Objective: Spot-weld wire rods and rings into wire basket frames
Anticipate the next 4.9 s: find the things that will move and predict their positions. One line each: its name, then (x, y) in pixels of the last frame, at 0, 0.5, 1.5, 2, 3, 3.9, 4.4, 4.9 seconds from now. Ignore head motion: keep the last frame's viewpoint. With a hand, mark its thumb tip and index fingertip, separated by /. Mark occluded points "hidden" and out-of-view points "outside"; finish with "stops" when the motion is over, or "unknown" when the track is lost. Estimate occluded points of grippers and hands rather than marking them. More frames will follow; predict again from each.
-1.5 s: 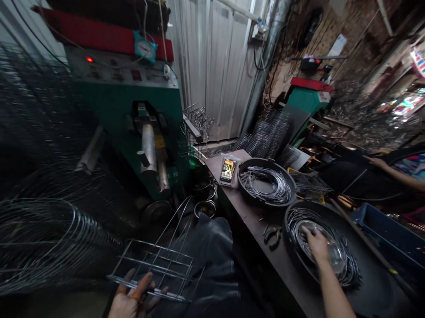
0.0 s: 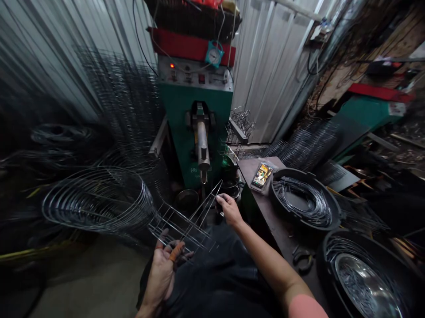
wire basket frame: (184, 227) (185, 225) (187, 220) (186, 214) (184, 212) (194, 239) (193, 239) (187, 232)
left hand: (184, 244)/(169, 228) (181, 236)/(170, 224) (183, 226)/(173, 219) (183, 215)/(172, 211) (181, 219)/(170, 213) (184, 274)/(183, 256) (180, 243)/(176, 243) (184, 241)/(176, 237)
right hand: (216, 196)/(216, 202) (212, 194)/(212, 199) (210, 189)/(211, 194) (208, 182)/(209, 187) (209, 217)/(207, 221) unknown

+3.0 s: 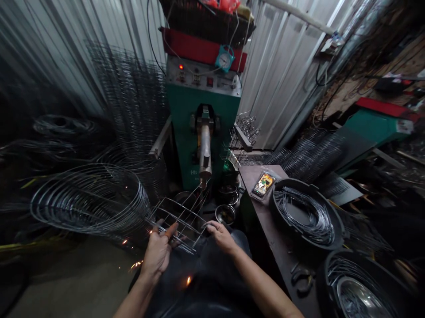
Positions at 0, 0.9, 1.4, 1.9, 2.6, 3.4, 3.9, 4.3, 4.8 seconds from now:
wire basket frame: (179, 221) (188, 253) (187, 252) (181, 244) (178, 250) (180, 237) (180, 228) (181, 227) (178, 223)
left hand: (176, 229)/(165, 220) (173, 294)/(174, 272) (172, 258)/(168, 255) (177, 254)/(169, 248) (166, 261)/(162, 253) (168, 245)/(166, 241) (168, 231)/(165, 229) (172, 233)/(166, 231) (177, 230)/(168, 229)

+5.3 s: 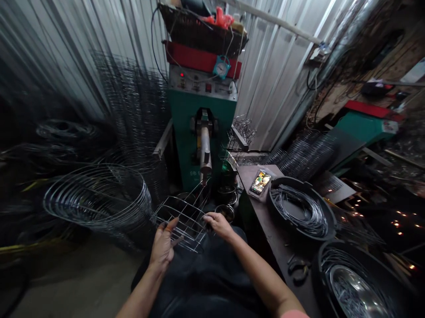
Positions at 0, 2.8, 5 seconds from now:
wire basket frame: (182, 220) (174, 252) hidden
right hand: (201, 218)/(201, 224) (225, 249)/(217, 225) (318, 203)/(316, 202)

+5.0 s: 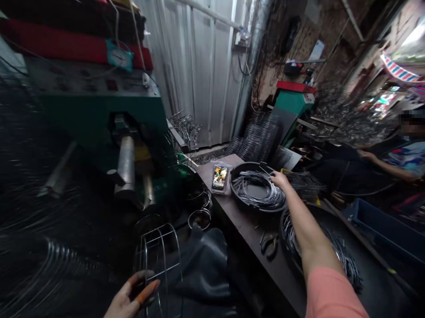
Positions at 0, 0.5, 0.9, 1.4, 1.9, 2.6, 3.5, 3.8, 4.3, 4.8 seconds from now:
wire basket frame: hidden (138, 286) (130, 305) (122, 261) (131, 246) (133, 238) (133, 237) (133, 238) (137, 232) (133, 232)
U-shaped wire rod: (266, 171) (282, 154) (274, 156) (188, 200) (159, 210) (159, 204) (160, 201) (165, 200) (161, 199) (158, 200)
right hand: (270, 178)/(269, 177) (293, 159)/(295, 160) (287, 158)/(289, 160) (203, 194)/(204, 193) (173, 204)/(174, 205) (172, 198)/(173, 200) (171, 196)/(172, 197) (184, 193)/(182, 193) (173, 204)/(173, 204) (169, 202)/(168, 204)

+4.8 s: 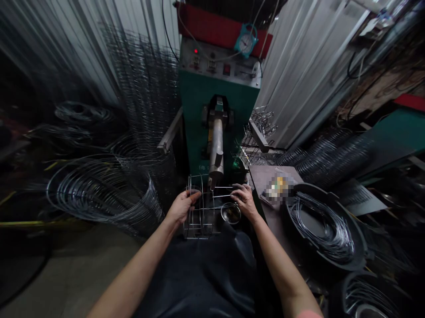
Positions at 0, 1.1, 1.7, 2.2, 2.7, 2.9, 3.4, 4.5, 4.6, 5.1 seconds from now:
wire basket frame: (201, 208) (201, 204) (206, 240) (215, 263) (208, 257) (198, 261) (191, 251) (187, 258) (187, 256) (198, 238)
U-shaped wire rod: hidden hidden hidden hidden hidden hidden hidden (221, 251) (217, 250) (214, 220)
left hand: (203, 193)/(199, 194) (202, 187)/(198, 187) (193, 219)/(191, 218) (180, 302)/(188, 273) (192, 313)/(188, 274) (181, 287)/(176, 256) (168, 280)/(171, 255) (168, 259)/(170, 242) (170, 258)/(173, 240) (191, 223)/(186, 221)
right hand: (231, 195)/(230, 196) (230, 189)/(229, 190) (201, 277)/(194, 266) (226, 223)/(219, 231) (241, 203)/(226, 217) (272, 219)/(271, 216) (264, 239)/(263, 233) (251, 265)/(244, 262) (245, 266)/(238, 265) (223, 217)/(219, 215)

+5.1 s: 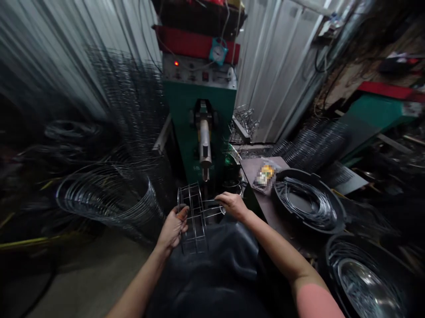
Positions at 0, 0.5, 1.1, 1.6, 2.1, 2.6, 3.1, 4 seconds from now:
wire basket frame: (196, 218) (198, 206) (201, 202) (201, 200) (201, 199) (201, 198) stops
U-shaped wire rod: (209, 204) (209, 191) (211, 186) (210, 183) (211, 184) (213, 183) (209, 179) (210, 175)
left hand: (188, 205)/(185, 207) (192, 192)/(189, 195) (195, 187)/(192, 190) (195, 184)/(192, 188) (196, 186)/(190, 190) (196, 185)/(192, 189) (192, 181)/(189, 185) (194, 176)/(189, 182)
right hand: (216, 201)/(213, 200) (219, 188)/(215, 188) (219, 183)/(215, 183) (218, 180)/(214, 181) (214, 189)/(216, 188) (215, 187)/(218, 188) (212, 180)/(215, 183) (211, 177)/(215, 179)

